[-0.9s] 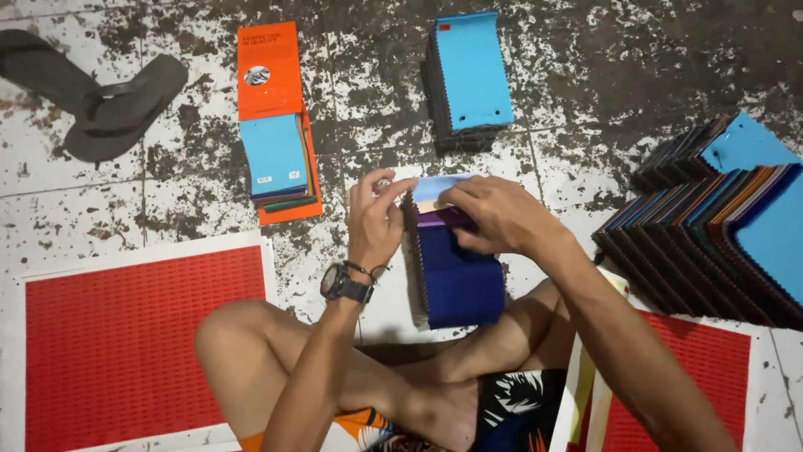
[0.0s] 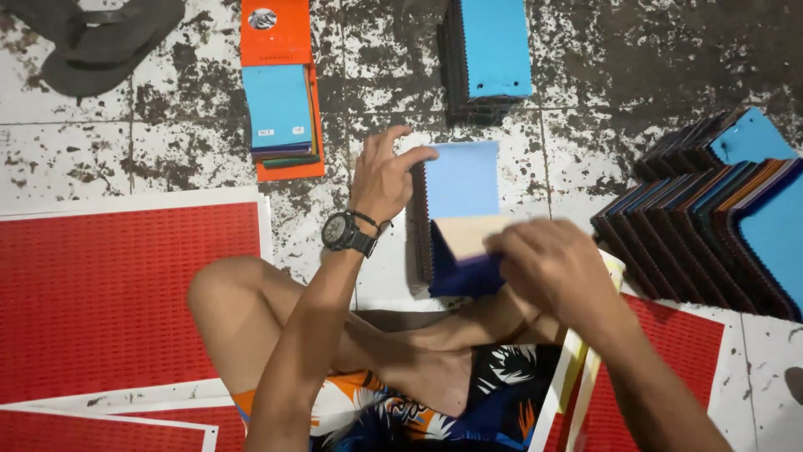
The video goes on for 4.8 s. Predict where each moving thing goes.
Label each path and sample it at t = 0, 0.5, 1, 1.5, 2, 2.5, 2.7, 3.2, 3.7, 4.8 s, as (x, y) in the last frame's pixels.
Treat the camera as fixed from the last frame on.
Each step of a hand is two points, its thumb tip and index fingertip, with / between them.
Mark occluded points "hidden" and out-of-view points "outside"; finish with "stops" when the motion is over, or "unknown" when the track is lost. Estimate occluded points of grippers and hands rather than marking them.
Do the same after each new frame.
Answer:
red sticker sheet with exposed yellow backing: (652, 367) (652, 367) (652, 367) (667, 379) (667, 375) (653, 369) (656, 369) (679, 366) (670, 366) (659, 367)
small red sticker: hidden hidden hidden hidden hidden (595, 352) (603, 349) (621, 337) hidden hidden
left hand: (401, 173)/(432, 157) (402, 175)/(434, 158) (455, 199)/(467, 188) (610, 358)/(639, 354) (591, 367)/(619, 321) (574, 347)/(598, 317) (578, 351)/(596, 318) (603, 351)/(610, 332) (619, 340)/(608, 337) (601, 338)/(612, 315)
right hand: (512, 259)/(493, 251) (474, 318)/(466, 300) (475, 298)/(483, 295) (625, 360)/(620, 347) (598, 346)/(601, 333) (581, 330)/(588, 333) (589, 327)/(594, 332) (629, 342)/(616, 328) (621, 346)/(626, 328) (581, 332)/(589, 339)

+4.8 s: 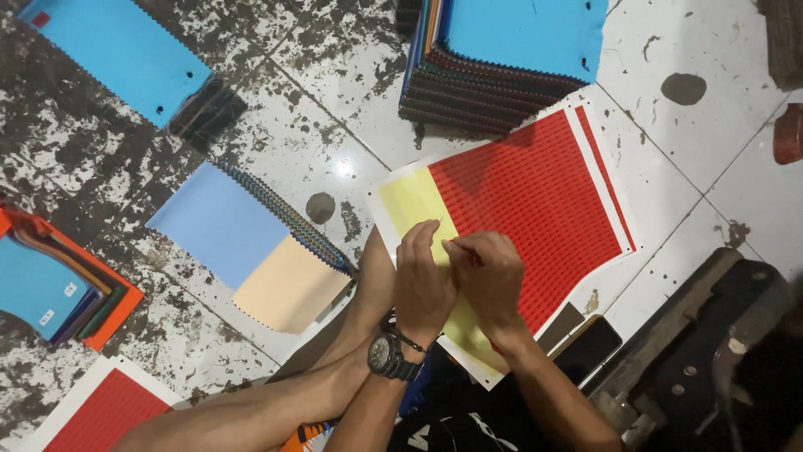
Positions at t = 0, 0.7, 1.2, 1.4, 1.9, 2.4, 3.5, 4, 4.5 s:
small red sticker: hidden hidden (428, 218) (430, 217) (400, 214) (414, 208) (390, 203) (404, 192) hidden
small red sticker: hidden hidden hidden (455, 247) (417, 223) (429, 218) (409, 210) (432, 210) hidden
small red sticker: hidden hidden hidden hidden hidden hidden (413, 224) (437, 230) hidden
left hand: (447, 247)/(436, 223) (459, 268)/(449, 217) (450, 256)/(421, 218) (455, 260)/(424, 221) (434, 264)/(393, 217) (444, 259)/(409, 211) (439, 262)/(402, 215) (445, 256)/(425, 214) (464, 265)/(480, 229)
right hand: (442, 245)/(453, 243) (462, 264)/(448, 222) (446, 256)/(462, 243) (446, 254)/(459, 249) (455, 259)/(457, 248) (466, 256)/(463, 222) (457, 259)/(454, 252) (459, 253)/(451, 232) (469, 261)/(478, 251)

